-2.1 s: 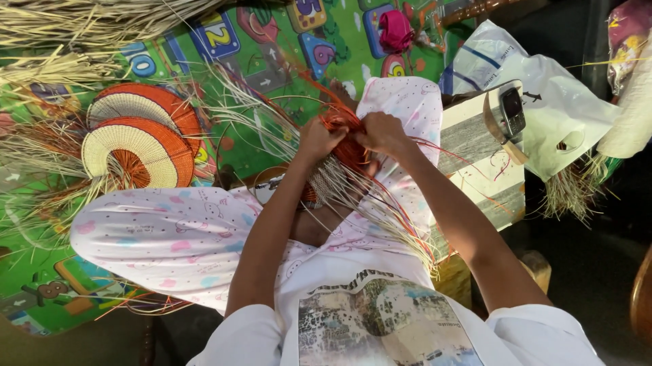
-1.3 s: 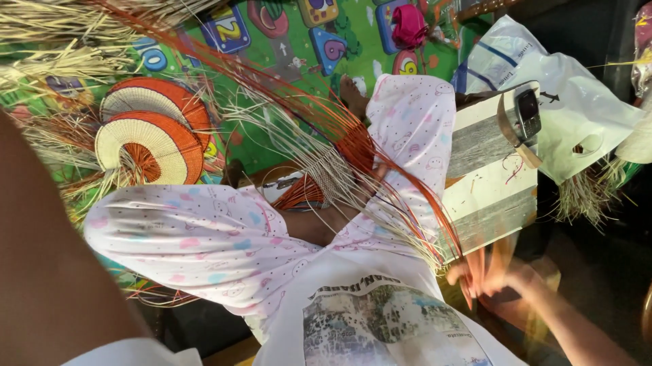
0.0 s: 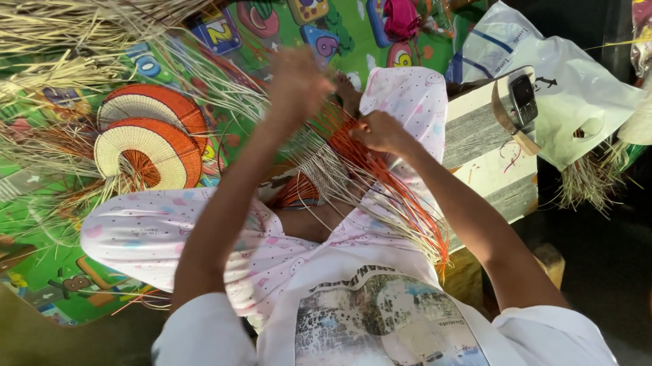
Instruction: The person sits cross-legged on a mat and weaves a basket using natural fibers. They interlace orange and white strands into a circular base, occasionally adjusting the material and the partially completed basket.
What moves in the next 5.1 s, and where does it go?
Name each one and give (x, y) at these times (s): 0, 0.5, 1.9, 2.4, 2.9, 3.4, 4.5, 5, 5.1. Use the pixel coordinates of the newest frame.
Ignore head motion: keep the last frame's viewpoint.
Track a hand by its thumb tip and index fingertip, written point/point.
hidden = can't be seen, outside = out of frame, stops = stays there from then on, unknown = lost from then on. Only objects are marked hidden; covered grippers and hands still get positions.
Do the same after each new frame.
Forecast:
left hand: (335, 94)/(332, 88) (329, 105)/(325, 114) (337, 123)/(341, 118) (350, 116)/(335, 119) (336, 110)/(327, 110) (352, 115)/(325, 107) (351, 115)/(352, 106) (277, 170)/(279, 185) (277, 173)/(281, 183)
right hand: (348, 131)/(353, 135) (342, 109)/(346, 117) (370, 98)/(370, 103) (349, 102)/(345, 110) (352, 115)/(353, 120) (371, 33)/(361, 39) (401, 4)/(398, 8) (335, 101)/(345, 113) (339, 104)/(345, 111)

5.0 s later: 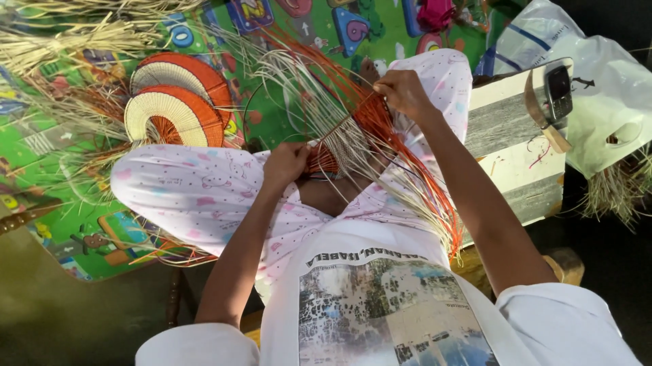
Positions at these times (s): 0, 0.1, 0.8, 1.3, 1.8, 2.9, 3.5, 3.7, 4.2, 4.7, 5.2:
unfinished orange and white weaving with long loose strands: (348, 140) (348, 142) (341, 166) (334, 158) (348, 171) (366, 171) (368, 165) (365, 159) (359, 165) stops
left hand: (307, 146)/(308, 162) (307, 149)/(309, 160) (286, 181)/(294, 178) (166, 258)/(168, 254) (244, 292)/(242, 300) (365, 108)/(358, 118) (283, 106)/(270, 113) (340, 163)/(336, 156) stops
right hand: (370, 83)/(379, 97) (374, 87)/(379, 95) (312, 164)/(318, 161) (302, 159)/(310, 156) (339, 167)/(327, 150) (382, 145)/(382, 146) (389, 116)/(400, 125) (343, 188)/(342, 181) (355, 167)/(353, 159) (351, 172)/(351, 169) (352, 180)/(350, 179)

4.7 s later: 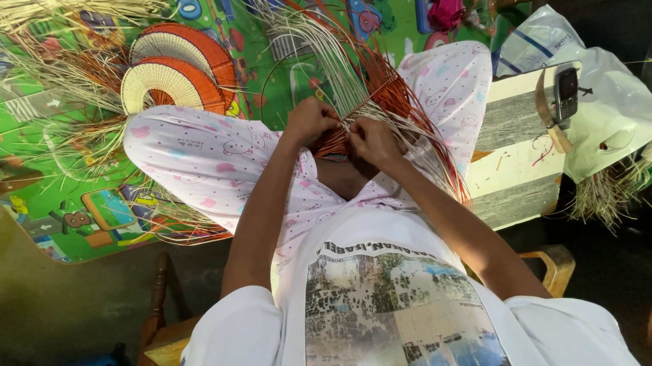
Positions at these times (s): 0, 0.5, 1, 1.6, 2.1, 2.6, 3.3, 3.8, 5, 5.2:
left hand: (340, 126)/(339, 119) (339, 125)/(339, 119) (336, 123)/(333, 120) (338, 121)/(340, 116) (336, 114)/(331, 118) (347, 116)/(337, 115) (337, 110)/(330, 114) (343, 112)/(331, 114) (349, 116)/(334, 114) (351, 120)/(335, 116)
right hand: (352, 135)/(352, 131) (353, 143)/(351, 142) (328, 93)/(325, 90) (345, 110)/(357, 122) (327, 113)/(333, 112) (356, 127)/(362, 124) (323, 106)/(343, 118) (321, 83)/(332, 100) (358, 122)/(363, 122) (353, 121)/(365, 124)

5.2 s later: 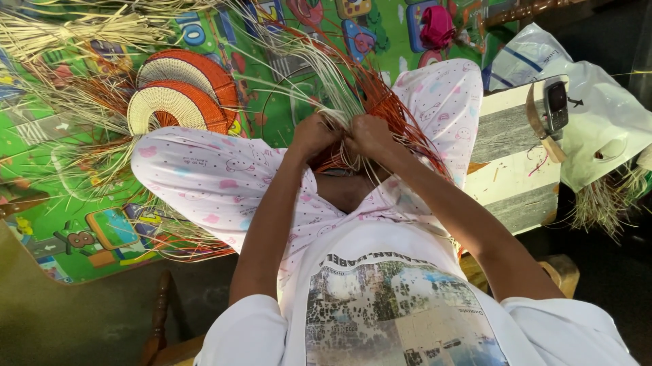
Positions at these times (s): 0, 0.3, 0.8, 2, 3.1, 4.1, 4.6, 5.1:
left hand: (348, 133)/(333, 130) (345, 132)/(339, 131) stops
right hand: (350, 135)/(362, 137) (363, 119)/(371, 126) (332, 118)/(338, 126) (350, 133)/(370, 137) (344, 111)/(339, 91) (334, 114)/(351, 97) (348, 116)/(352, 108) (363, 139)/(370, 135)

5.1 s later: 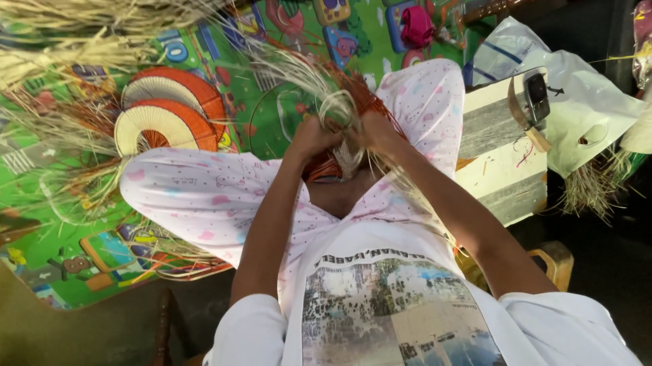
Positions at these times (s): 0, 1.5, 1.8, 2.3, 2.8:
right hand: (353, 137)/(360, 132) (338, 120)/(341, 107) (341, 138)/(343, 107) (348, 134)/(357, 135) (342, 115)/(340, 98)

